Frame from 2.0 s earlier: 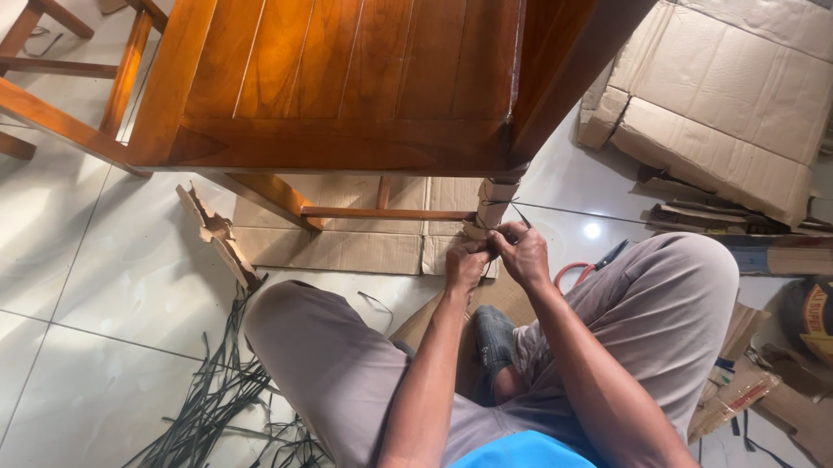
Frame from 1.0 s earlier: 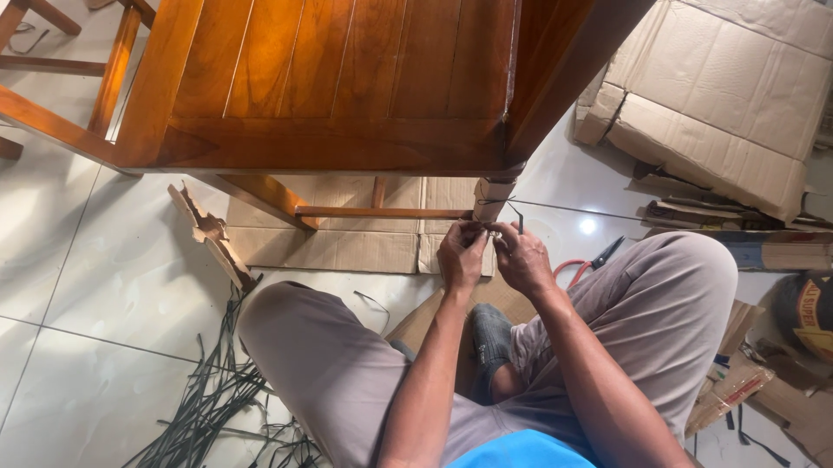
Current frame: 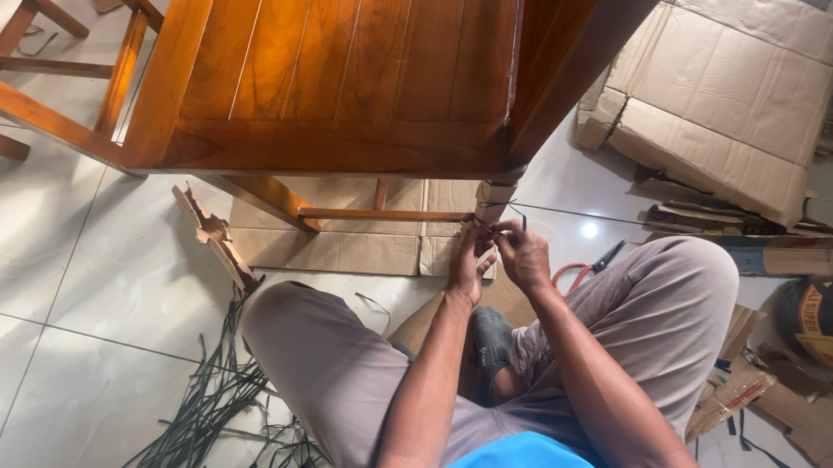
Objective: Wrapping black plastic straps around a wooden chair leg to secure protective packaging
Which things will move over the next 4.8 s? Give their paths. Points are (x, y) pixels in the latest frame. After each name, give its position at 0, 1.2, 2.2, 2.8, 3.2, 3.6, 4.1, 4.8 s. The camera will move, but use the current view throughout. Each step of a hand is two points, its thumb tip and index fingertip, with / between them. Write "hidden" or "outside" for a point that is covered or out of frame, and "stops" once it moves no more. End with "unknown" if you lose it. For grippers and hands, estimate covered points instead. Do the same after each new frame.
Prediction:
left hand: (480, 225)/(485, 230) (482, 244)/(484, 245) (494, 249)/(496, 247) (481, 227)/(485, 232) (491, 227)/(487, 225) (489, 222)/(488, 227) (487, 223)/(486, 225) (489, 232)/(492, 228)
right hand: (494, 238)/(492, 230) (507, 215)/(508, 214) (496, 231)/(492, 219) stops

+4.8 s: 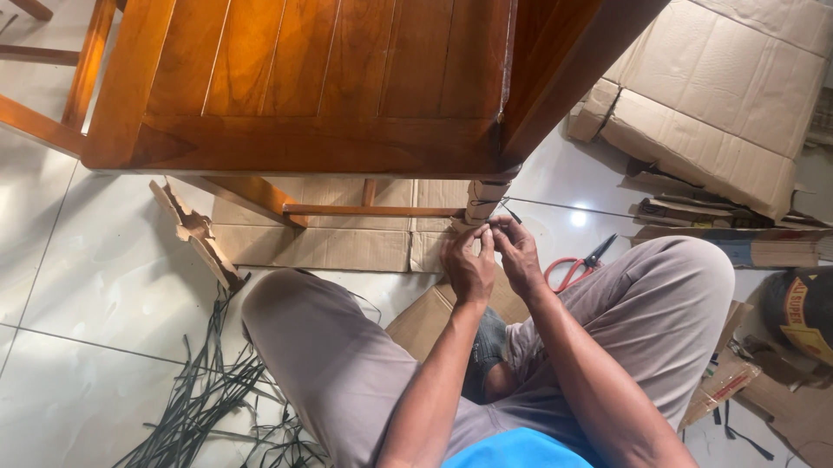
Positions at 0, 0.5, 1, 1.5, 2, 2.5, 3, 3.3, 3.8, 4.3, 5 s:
left hand: (486, 233)/(489, 229) (485, 228)/(485, 228) (484, 227)/(487, 228) (485, 226)/(486, 226) (483, 225)/(480, 226) (479, 224)/(483, 224) (486, 223)/(480, 223) (485, 221)/(481, 223) (488, 221)/(482, 222) (483, 229)/(479, 224) (409, 282)/(402, 273)
right hand: (491, 227)/(488, 218) (490, 228)/(487, 222) (491, 228)/(490, 222) (489, 230)/(487, 222) (491, 228)/(488, 221) (505, 208)/(517, 203) (494, 228)/(494, 224) (496, 219)/(496, 219) (484, 226)/(486, 226) (480, 245)/(481, 242) (419, 288)/(417, 282)

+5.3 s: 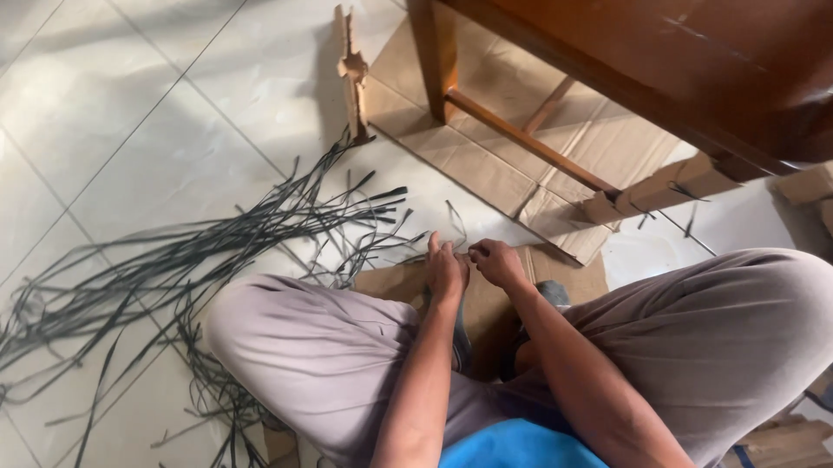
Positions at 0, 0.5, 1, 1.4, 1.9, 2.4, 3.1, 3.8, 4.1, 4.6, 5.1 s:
black plastic strap: hidden hidden hidden hidden hidden hidden hidden (396, 230) (404, 202) (423, 209) (464, 222)
thin bent black plastic strap: hidden hidden hidden hidden hidden (425, 209) (446, 203) (448, 203) (451, 202) (466, 211) (466, 211)
left hand: (455, 256)/(453, 246) (438, 259)/(441, 261) (435, 259)/(439, 257) (388, 254)/(388, 250) (386, 235)/(381, 223) (460, 231)/(468, 225) (406, 242)/(407, 237) (392, 245)/(397, 235) (402, 217)/(404, 199) (420, 216)/(420, 205) (456, 219)/(453, 211)
right hand: (474, 256)/(471, 250) (464, 261)/(461, 255) (464, 262)/(462, 257) (463, 266)/(460, 261) (467, 269)/(464, 264) (474, 235)/(472, 234) (461, 259)/(460, 256) (458, 265)/(457, 260) (460, 259)/(458, 255) (465, 243)/(465, 239) (464, 235)/(466, 237)

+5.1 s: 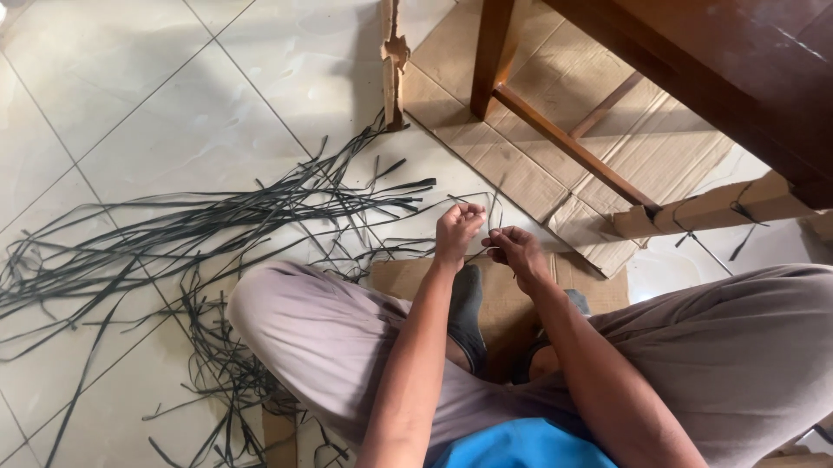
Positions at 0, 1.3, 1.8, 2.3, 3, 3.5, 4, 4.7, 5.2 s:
black plastic strap: (492, 218) (624, 257) (653, 254) (648, 243) (639, 244) (640, 245) (628, 257) (637, 262) (641, 252)
left hand: (485, 215)/(483, 207) (637, 244)/(634, 239) (651, 252)/(655, 220) (646, 241)/(648, 221) (624, 231)/(621, 236) (627, 236)/(625, 235) (633, 249)/(628, 244) (635, 261)/(628, 260) (630, 262)/(630, 260)
right hand: (491, 231)/(492, 235) (629, 249)/(625, 255) (681, 273)/(677, 275) (680, 241)/(677, 247) (673, 246)/(668, 250) (664, 251)/(660, 250) (635, 261)/(631, 262) (646, 269)/(645, 265) (649, 250)/(648, 249)

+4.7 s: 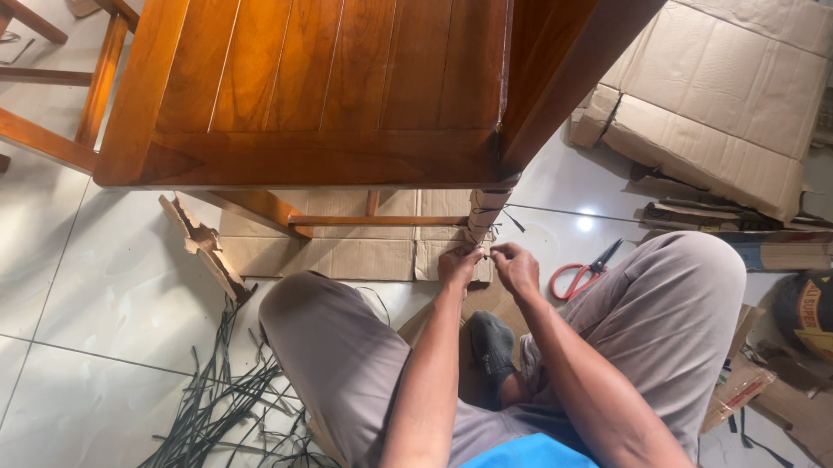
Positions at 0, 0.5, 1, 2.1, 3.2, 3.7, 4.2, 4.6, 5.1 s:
black plastic strap: (484, 251) (480, 244) (481, 245) (478, 242) (482, 244) (478, 242) (481, 237) (487, 234) (492, 228)
left hand: (483, 250)/(479, 253) (479, 256)/(480, 252) (476, 252)/(473, 248) (478, 242)/(473, 244) (478, 251)/(475, 242) (474, 247)/(474, 246) (469, 245)/(471, 245) (484, 252)/(487, 247) (486, 255)/(493, 237)
right hand: (492, 255)/(490, 250) (482, 241)/(482, 239) (485, 251)/(486, 251) (481, 248)/(481, 245) (484, 251)/(480, 244) (486, 252)/(487, 245) (501, 230)/(505, 234) (503, 230)/(506, 234) (499, 229)/(499, 231)

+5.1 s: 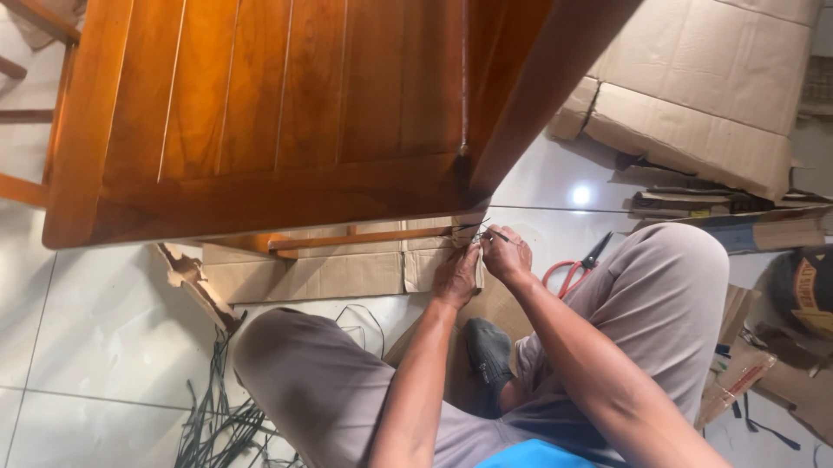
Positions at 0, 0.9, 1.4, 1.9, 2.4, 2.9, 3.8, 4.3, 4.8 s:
right hand: (484, 241)/(485, 242) (481, 239)/(483, 242) (477, 240)/(477, 238) (469, 249)/(470, 237) (467, 251)/(468, 240) (466, 247)/(468, 241) (475, 241)/(472, 245) stops

